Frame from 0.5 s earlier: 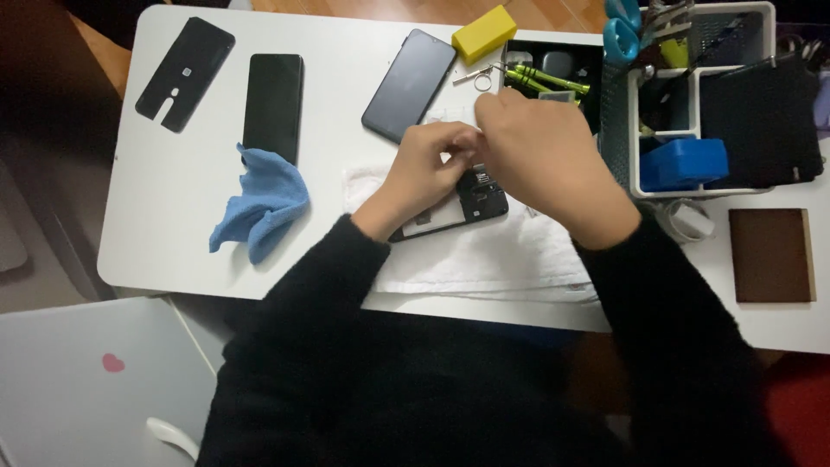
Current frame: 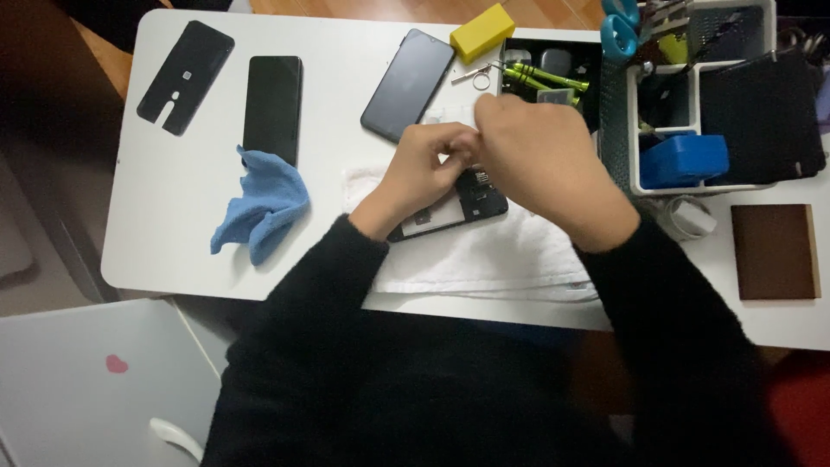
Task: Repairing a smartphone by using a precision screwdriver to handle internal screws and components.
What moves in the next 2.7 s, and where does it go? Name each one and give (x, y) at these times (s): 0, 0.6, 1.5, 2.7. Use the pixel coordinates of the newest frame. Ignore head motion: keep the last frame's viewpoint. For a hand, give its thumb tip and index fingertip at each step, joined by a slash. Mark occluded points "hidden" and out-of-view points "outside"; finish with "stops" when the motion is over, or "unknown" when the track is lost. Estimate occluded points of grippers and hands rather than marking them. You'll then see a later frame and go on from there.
red-capped precision screwdriver: hidden hidden (510, 96) (494, 114)
left hand: (476, 150)/(486, 151) (470, 152)/(485, 148) (446, 132)/(452, 118) (444, 136)/(452, 133)
right hand: (485, 133)/(497, 137) (495, 140)/(498, 140) (478, 92)/(493, 109) (464, 120)/(479, 121)

